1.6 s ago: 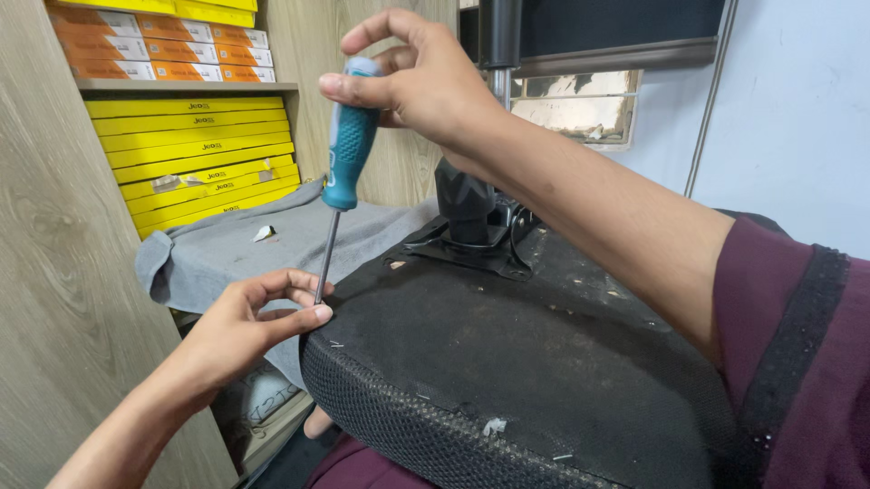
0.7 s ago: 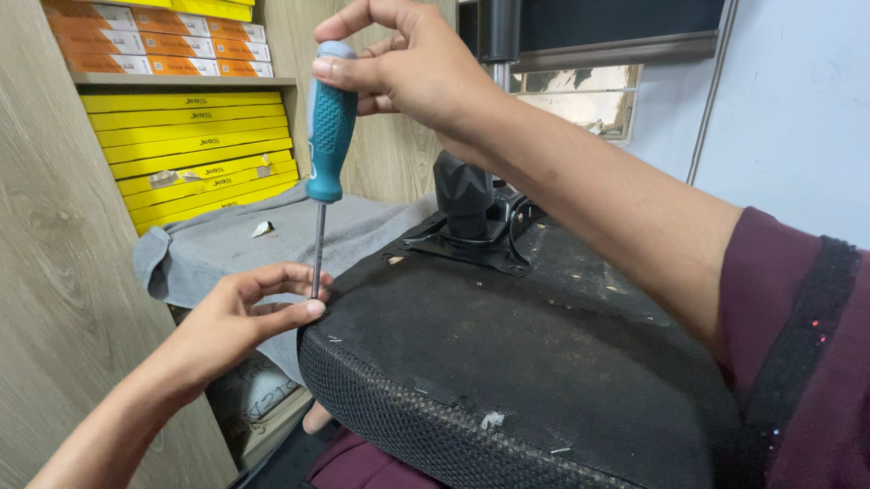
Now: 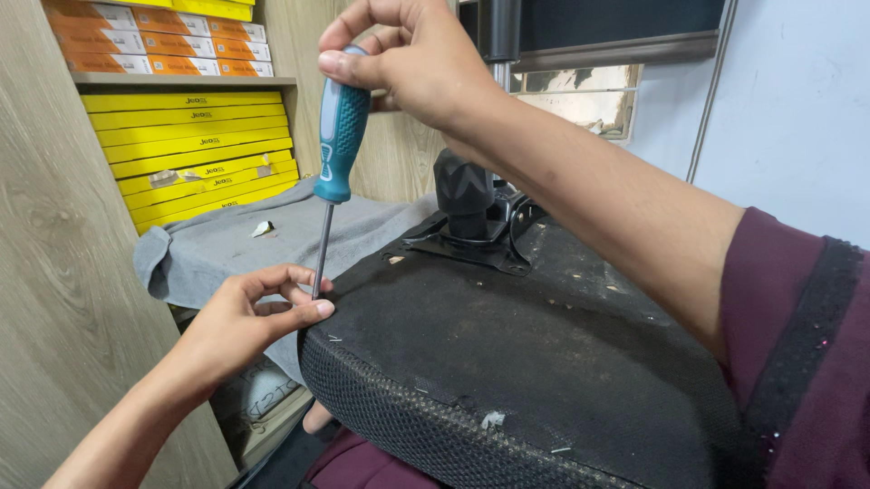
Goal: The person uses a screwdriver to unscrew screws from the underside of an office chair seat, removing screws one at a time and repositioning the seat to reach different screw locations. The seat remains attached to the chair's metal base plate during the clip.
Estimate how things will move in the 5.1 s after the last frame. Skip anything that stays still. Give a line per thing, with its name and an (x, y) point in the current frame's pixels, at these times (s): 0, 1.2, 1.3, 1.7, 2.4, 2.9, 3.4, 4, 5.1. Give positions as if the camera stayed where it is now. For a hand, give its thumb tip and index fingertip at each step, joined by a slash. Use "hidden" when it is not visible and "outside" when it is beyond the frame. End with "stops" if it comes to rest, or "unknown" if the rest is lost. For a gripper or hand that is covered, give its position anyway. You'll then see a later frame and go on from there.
teal and grey screwdriver: (340, 143) (323, 140) (320, 140) (311, 138) (333, 139) (327, 139) (319, 135) stops
left hand: (329, 308)/(328, 294) (324, 307)/(333, 300) (327, 307)/(330, 301) (313, 305)/(332, 308) (325, 308)/(310, 321) (318, 310)/(323, 306) (308, 307)/(330, 300) (316, 309)/(322, 310) (310, 307)/(328, 295)
right hand: (325, 63)/(329, 56) (317, 62)/(299, 41) (313, 65)/(289, 36) (322, 59)/(296, 28) (334, 68)/(329, 42) (347, 82)/(313, 36) (332, 73)/(309, 24) (312, 70)/(313, 26) (344, 73)/(294, 31)

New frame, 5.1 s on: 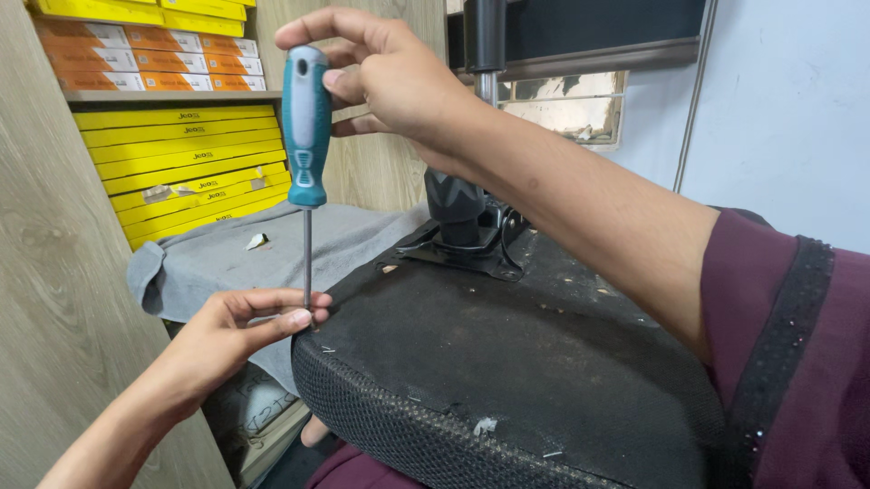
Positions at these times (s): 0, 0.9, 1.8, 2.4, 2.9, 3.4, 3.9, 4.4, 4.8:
teal and grey screwdriver: (306, 147) (332, 153) (324, 150) (308, 146) stops
left hand: (303, 318)/(322, 305) (316, 315)/(323, 311) (316, 319)/(322, 317) (318, 318)/(324, 317) (303, 313)/(323, 302) (323, 316)/(304, 328) (304, 316)/(321, 310) (298, 311)/(322, 305) (316, 313)/(315, 315)
right hand: (333, 85)/(283, 45) (344, 94)/(321, 52) (311, 80)/(305, 52) (303, 74)/(284, 35) (310, 81)/(296, 41) (292, 83)/(277, 40) (294, 75)/(286, 45) (318, 69)/(285, 30) (287, 64)/(286, 42)

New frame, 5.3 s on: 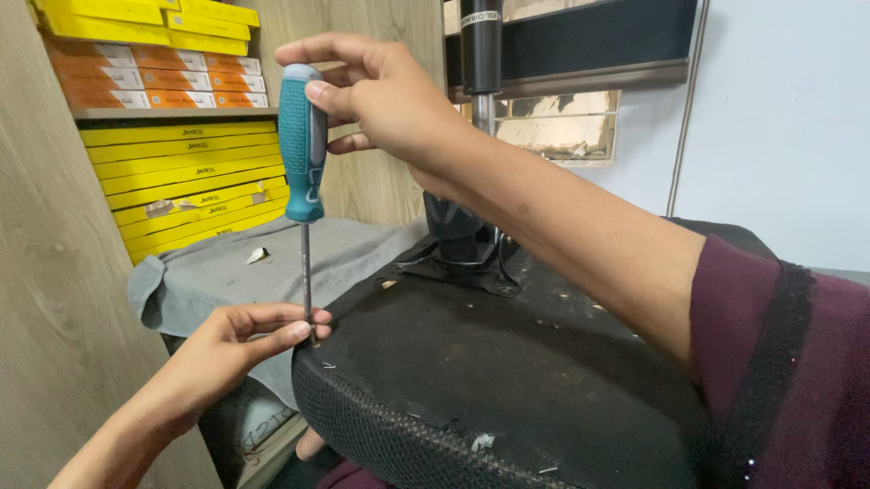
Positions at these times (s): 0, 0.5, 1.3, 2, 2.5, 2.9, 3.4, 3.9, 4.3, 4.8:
teal and grey screwdriver: (303, 163) (297, 164) (309, 161) (321, 159) (308, 159) (297, 161) (309, 159) (315, 159) (311, 158) (303, 155)
left hand: (306, 324)/(319, 324) (320, 328)/(310, 335) (323, 326)/(311, 334) (318, 323)/(322, 328) (306, 327)/(332, 317) (318, 327)/(313, 336) (307, 329)/(325, 324) (314, 319)/(321, 324) (312, 317)/(322, 325) (322, 326)/(314, 332)
right hand: (311, 90)/(278, 58) (277, 98)/(267, 60) (293, 98)/(284, 63) (306, 100)/(300, 63) (310, 99)/(286, 56) (279, 107)/(280, 59) (295, 99)/(290, 61) (300, 86)/(306, 62) (306, 86)/(293, 55) (294, 91)/(287, 42)

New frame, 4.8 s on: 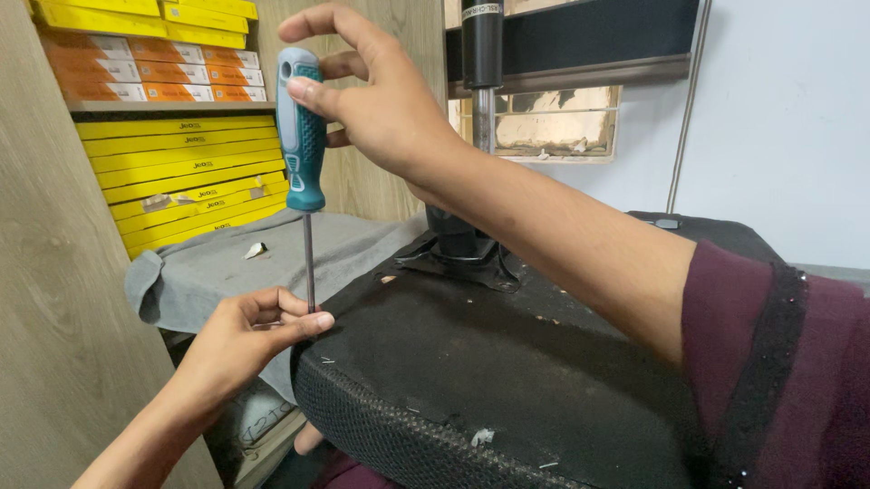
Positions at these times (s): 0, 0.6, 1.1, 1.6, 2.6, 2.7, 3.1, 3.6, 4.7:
teal and grey screwdriver: (302, 151) (295, 151) (291, 150) (289, 149) (297, 152) (296, 152) (289, 152) (296, 152) (313, 174)
small metal screw: hidden (312, 327) (310, 329) (309, 331) (308, 329) (308, 329) (309, 329) (311, 329) (315, 297)
left hand: (321, 323)/(313, 329) (309, 321)/(324, 324) (308, 329)/(304, 337) (307, 321)/(325, 317) (297, 326)/(324, 319) (298, 326)/(319, 325) (319, 326)/(307, 328) (299, 327)/(324, 320) (302, 294)/(319, 288)
right hand: (293, 86)/(286, 35) (268, 103)/(266, 44) (278, 97)/(261, 35) (279, 97)/(261, 32) (275, 93)/(271, 43) (285, 98)/(265, 39) (254, 91)/(252, 45) (288, 87)/(268, 39) (296, 207)/(280, 69)

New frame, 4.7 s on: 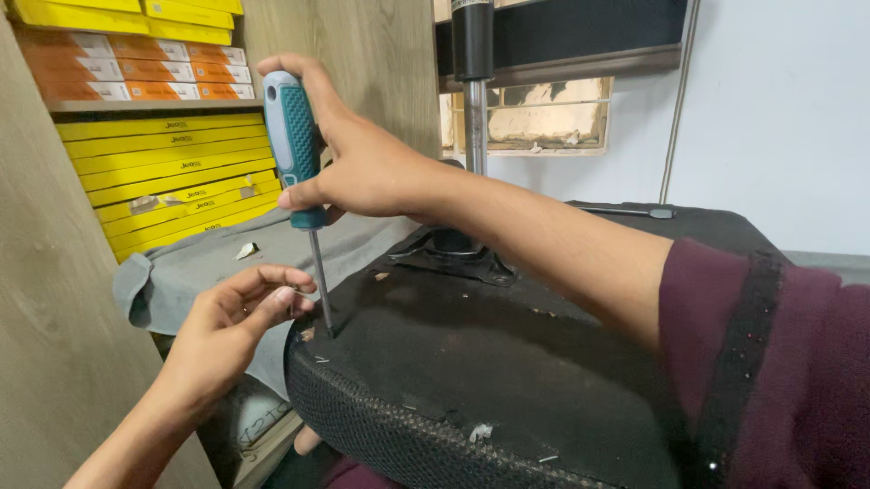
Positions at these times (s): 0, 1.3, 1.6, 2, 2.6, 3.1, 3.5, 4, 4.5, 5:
teal and grey screwdriver: (298, 170) (612, 227) (697, 238) outside outside outside (655, 256) (539, 249) (544, 253) (562, 259)
chair base plate with black knob and gas cylinder: (455, 238) (455, 238) (455, 238) (455, 238) (455, 238) (455, 238) (455, 238) (502, 232) (517, 232) (534, 233)
left hand: (291, 293)/(308, 285) (586, 260)/(601, 244) (660, 260)/(663, 238) (733, 296)/(707, 257) (759, 364)/(709, 297) (718, 356)/(707, 311) (562, 208)/(550, 199) (449, 174)/(484, 196) (465, 179)/(489, 196) (482, 188)/(485, 214)
right hand: (281, 204)/(261, 64) (614, 287)/(605, 217) (684, 306)/(681, 245) outside outside (847, 311)/outside (679, 292)/(663, 255) (546, 294)/(566, 274) (561, 295)/(556, 249) (587, 301)/(575, 260)

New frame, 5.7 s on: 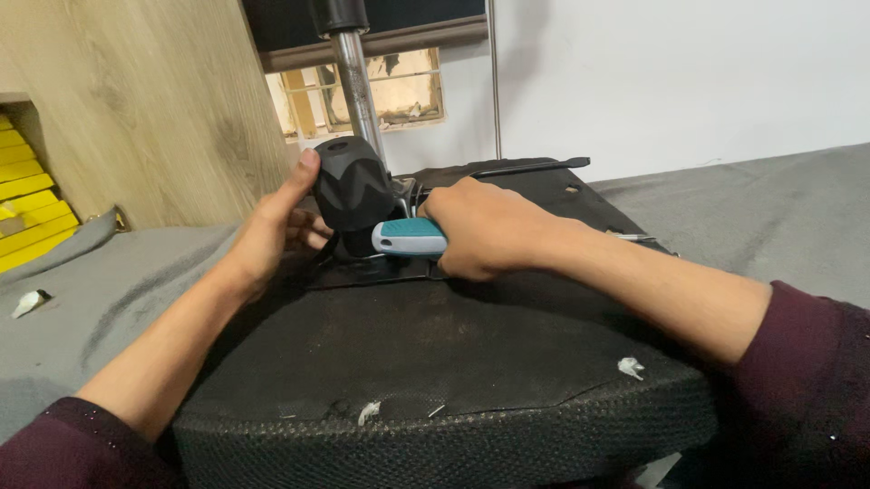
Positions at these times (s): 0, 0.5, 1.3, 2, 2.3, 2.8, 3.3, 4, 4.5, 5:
teal and grey screwdriver: (415, 238) (444, 223) (455, 220) (477, 198) (477, 202) (474, 202) (479, 197) (475, 200) (486, 174) (554, 113)
chair base plate with black knob and gas cylinder: (362, 194) (367, 191) (371, 190) (376, 189) (377, 190) stops
left hand: (302, 159)/(341, 210) (344, 223)/(335, 194) (356, 235)/(343, 195) (354, 232)/(343, 194) (327, 201)/(344, 199) (323, 228)/(339, 227) (324, 229)/(340, 229) (327, 236)/(340, 231) (315, 213)/(314, 208) (315, 185)/(308, 178)
right hand: (462, 258)/(444, 241) (466, 260)/(453, 226) (473, 258)/(478, 232) (474, 251)/(485, 231) (479, 252)/(490, 224) (478, 252)/(484, 226) (484, 243)/(493, 221) (483, 243)/(482, 202) (464, 217)/(489, 171) (516, 125)/(543, 87)

